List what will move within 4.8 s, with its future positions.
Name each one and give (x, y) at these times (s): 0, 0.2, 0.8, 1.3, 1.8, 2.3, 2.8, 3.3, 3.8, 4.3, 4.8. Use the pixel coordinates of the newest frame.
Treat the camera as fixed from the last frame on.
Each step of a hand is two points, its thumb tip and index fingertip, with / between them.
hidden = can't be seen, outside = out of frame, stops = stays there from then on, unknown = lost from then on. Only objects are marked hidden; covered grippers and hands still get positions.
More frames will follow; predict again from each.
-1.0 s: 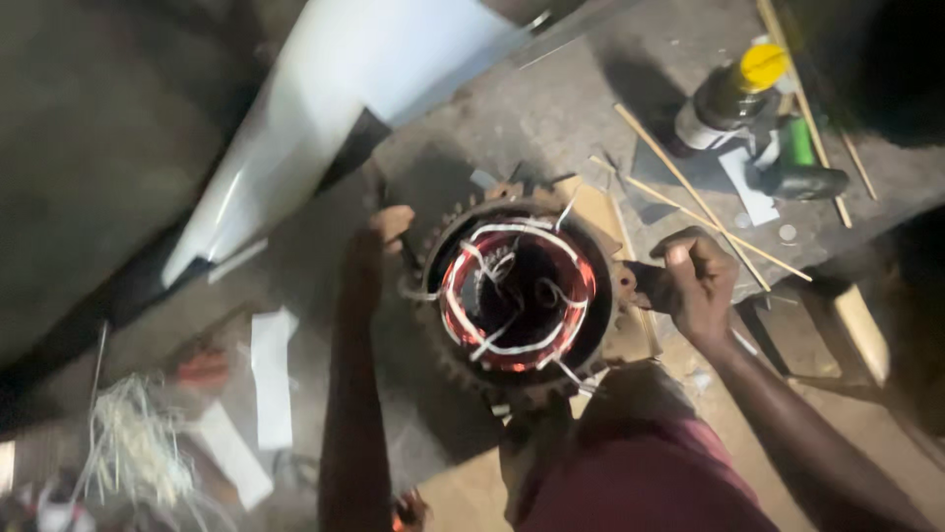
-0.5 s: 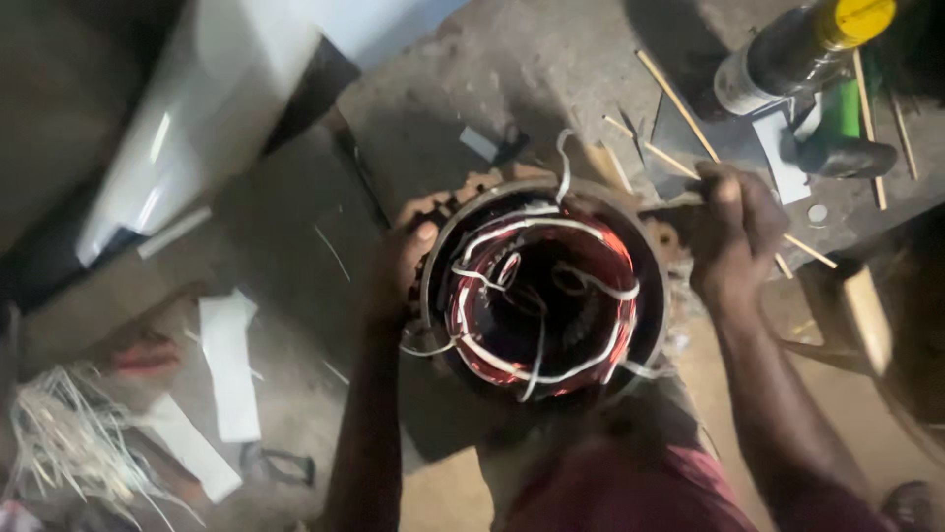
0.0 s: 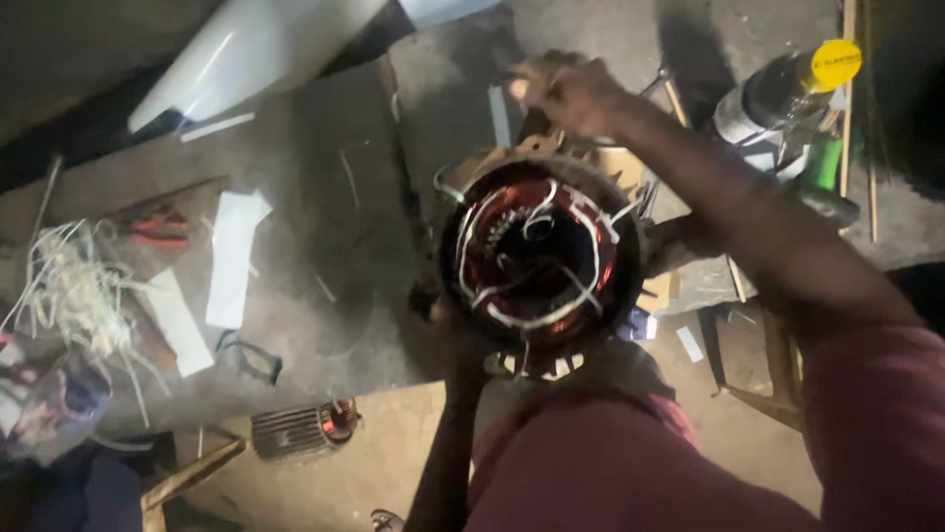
finned motor stator housing with copper windings: (536, 260) (540, 249) (547, 254) (551, 249) (571, 263) (622, 238) (586, 237) (580, 256) stops
left hand: (449, 299)/(438, 283) (452, 291)/(428, 268) (436, 269)/(427, 236) (441, 254)/(430, 221) (454, 240)/(461, 216) (565, 355)/(525, 330) (454, 341)/(447, 334) (518, 346)/(505, 297) (524, 356)/(527, 305) (508, 323)/(525, 308) (495, 324)/(516, 314)
right hand: (516, 100)/(515, 71) (570, 128)/(575, 71) (740, 315)/(752, 288) (718, 182)/(689, 208) (763, 190)/(749, 226) (637, 25)/(642, 43) (696, 27)/(677, 19) (658, 387)/(670, 370) (589, 384)/(561, 349) (586, 367)/(554, 353) (564, 382)/(536, 336)

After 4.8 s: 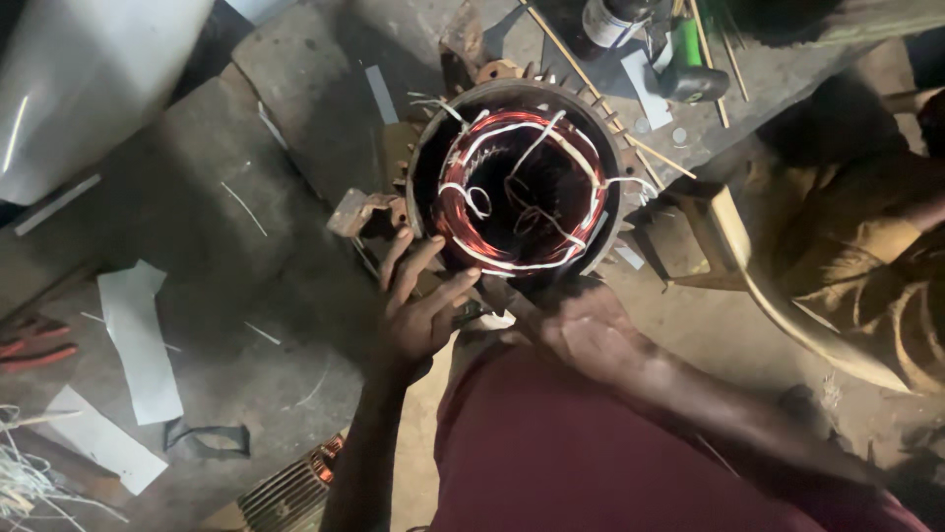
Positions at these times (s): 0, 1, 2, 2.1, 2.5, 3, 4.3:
left hand: (455, 292)/(472, 272) (463, 302)/(465, 283) (479, 295)/(476, 268) (475, 294)/(479, 265) (473, 294)/(485, 270) (484, 299)/(481, 267) (483, 298)/(477, 269)
right hand: (541, 322)/(499, 287) (603, 274)/(601, 205) (519, 149)/(567, 92) (524, 147)/(581, 97) (538, 335)/(533, 267) (527, 329)/(499, 268) (543, 321)/(506, 273)

